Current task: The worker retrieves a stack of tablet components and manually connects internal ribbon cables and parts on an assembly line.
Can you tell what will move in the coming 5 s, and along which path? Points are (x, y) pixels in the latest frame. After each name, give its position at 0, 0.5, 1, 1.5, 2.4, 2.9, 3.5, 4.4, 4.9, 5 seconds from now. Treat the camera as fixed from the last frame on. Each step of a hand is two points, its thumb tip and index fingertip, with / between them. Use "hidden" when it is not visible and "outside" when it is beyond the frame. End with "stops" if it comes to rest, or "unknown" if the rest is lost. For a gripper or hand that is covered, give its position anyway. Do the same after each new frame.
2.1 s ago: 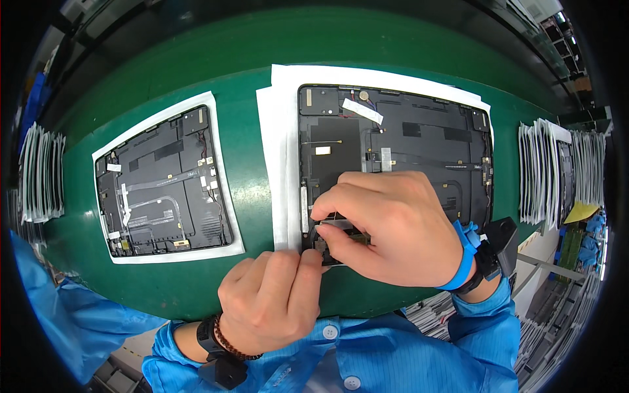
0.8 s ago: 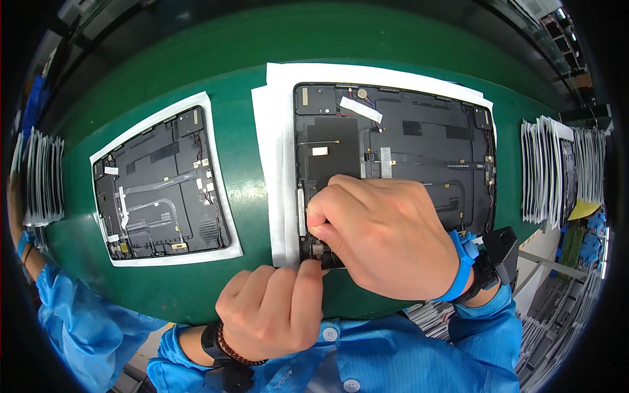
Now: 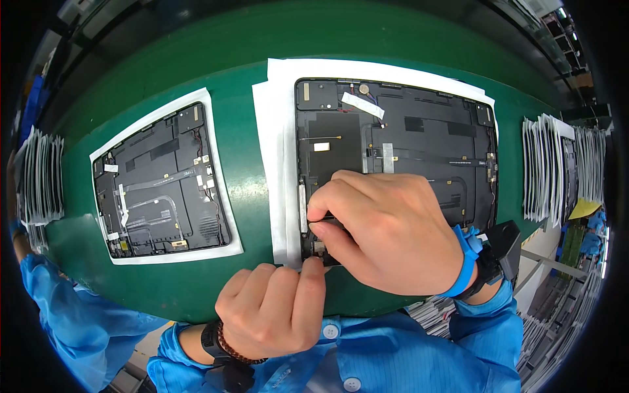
left hand: (305, 267)/(307, 260) (313, 273)/(316, 269) (314, 275)/(314, 275) (311, 266)/(306, 288) (311, 270)/(309, 297) (312, 268)/(309, 298) (319, 273)/(311, 300) (316, 276)/(308, 304) (316, 277)/(314, 290) (303, 273)/(308, 270)
right hand: (330, 221)/(333, 217) (332, 218)/(336, 216) (335, 221)/(336, 219) (333, 229)/(342, 222) (332, 231)/(335, 223) (331, 224)/(332, 216) (335, 225)/(333, 217) (339, 237)/(349, 229) stops

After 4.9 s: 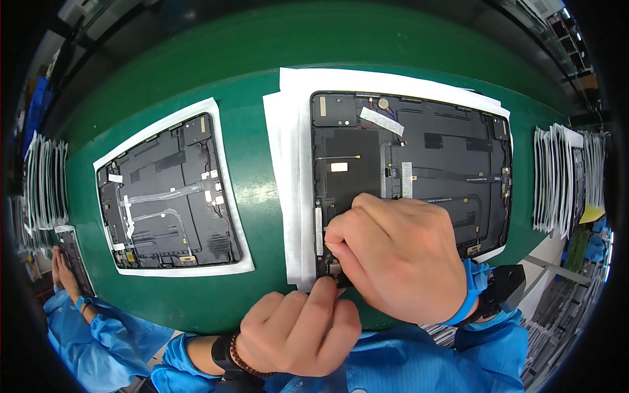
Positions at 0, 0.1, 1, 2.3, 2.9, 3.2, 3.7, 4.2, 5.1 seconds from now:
left hand: (330, 295)/(328, 307) (317, 290)/(322, 288) (280, 271)/(317, 268) (312, 291)/(326, 267) (312, 293)/(323, 260) (319, 297)/(331, 253) (320, 291)/(329, 257) (321, 288)/(325, 251) (331, 289)/(300, 263)
right hand: (353, 253)/(366, 246) (356, 252)/(368, 245) (350, 251)/(363, 242) (347, 250)/(363, 239) (346, 239)/(352, 236) (350, 241)/(356, 234) (407, 240)/(405, 226) (392, 270)/(373, 252) (389, 265)/(340, 248)

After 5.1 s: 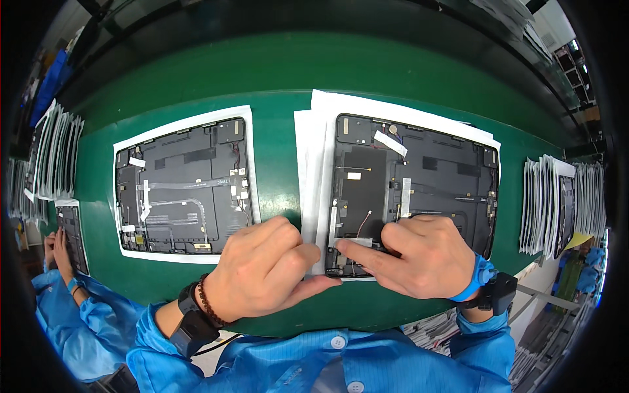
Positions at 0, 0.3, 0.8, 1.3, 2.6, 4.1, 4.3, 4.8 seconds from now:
black tablet housing with white liner sheet: (416, 196) (416, 196) (416, 196) (416, 196) (416, 196) (426, 195) (414, 191) (342, 210)
left hand: (331, 286)/(310, 256) (332, 283)/(314, 261) (329, 280)/(313, 267) (328, 282)/(317, 268) (326, 161)/(306, 171) (361, 186)/(364, 148) (338, 194)/(347, 141) (174, 216)/(195, 165)
right hand: (384, 268)/(345, 246) (380, 267)/(348, 242) (365, 283)/(348, 244) (365, 282)/(349, 246) (492, 186)/(501, 159) (509, 185)/(519, 160) (529, 194)/(511, 173) (519, 208)/(477, 184)

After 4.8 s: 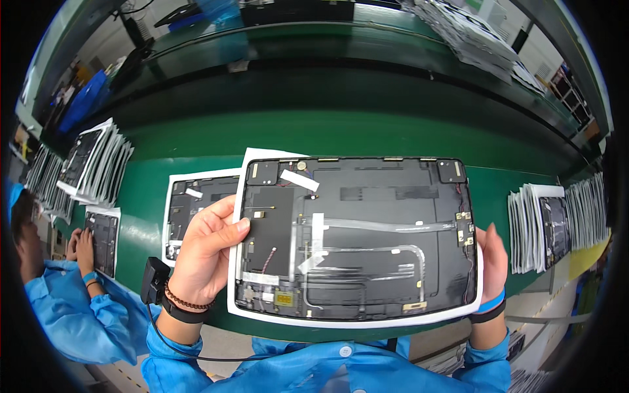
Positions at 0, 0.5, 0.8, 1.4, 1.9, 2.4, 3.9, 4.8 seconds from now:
black tablet housing with white liner sheet: (352, 239) (263, 236) (234, 196) (228, 214) (229, 216) (230, 214) (205, 208) (214, 201)
left hand: (246, 223)/(260, 196) (173, 219)/(187, 208) (148, 173)/(166, 166) (169, 197)/(171, 191) (168, 202)/(165, 196) (166, 201)/(165, 196) (131, 201)/(130, 190) (140, 190)/(150, 179)
right hand: (486, 225)/(452, 215) (371, 258)/(363, 221) (333, 210)/(329, 178) (295, 235)/(298, 219) (294, 235)/(295, 216) (290, 234)/(291, 207) (298, 213)/(297, 183) (284, 207)/(290, 207)

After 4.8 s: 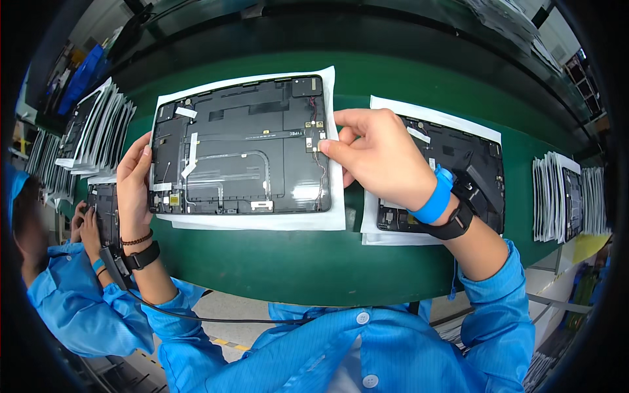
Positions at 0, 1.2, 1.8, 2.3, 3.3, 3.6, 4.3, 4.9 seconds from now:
black tablet housing with white liner sheet: (234, 147) (245, 164) (245, 162) (244, 162) (240, 161) (239, 160) (245, 165) (246, 166)
left hand: (145, 146)/(156, 133) (167, 161)/(171, 150) (168, 162)/(170, 156) (166, 161)/(169, 156) (163, 162)/(167, 155) (159, 161)/(164, 153) (165, 165)/(168, 158) (166, 164)/(170, 159)
right hand: (322, 147)/(328, 148) (318, 167)/(331, 165) (318, 163)/(326, 147) (318, 163)/(325, 147) (312, 158)/(322, 137) (313, 160)/(321, 138) (322, 167)/(326, 153) (324, 168)/(328, 153)

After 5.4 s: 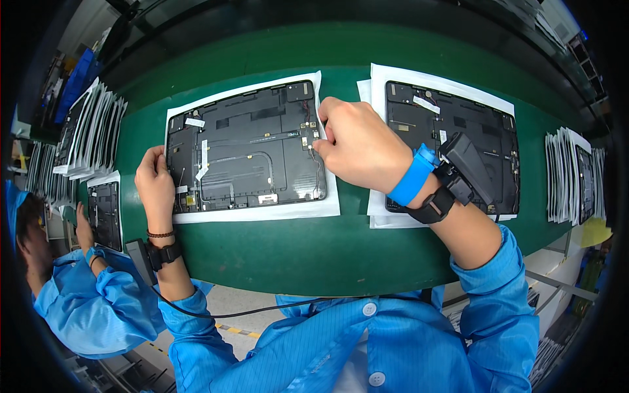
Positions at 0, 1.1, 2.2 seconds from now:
left hand: (160, 155)/(163, 149) (159, 154)/(162, 148) (149, 151)/(141, 138)
right hand: (323, 141)/(327, 125) (321, 137)/(329, 127) (418, 177)/(416, 167)

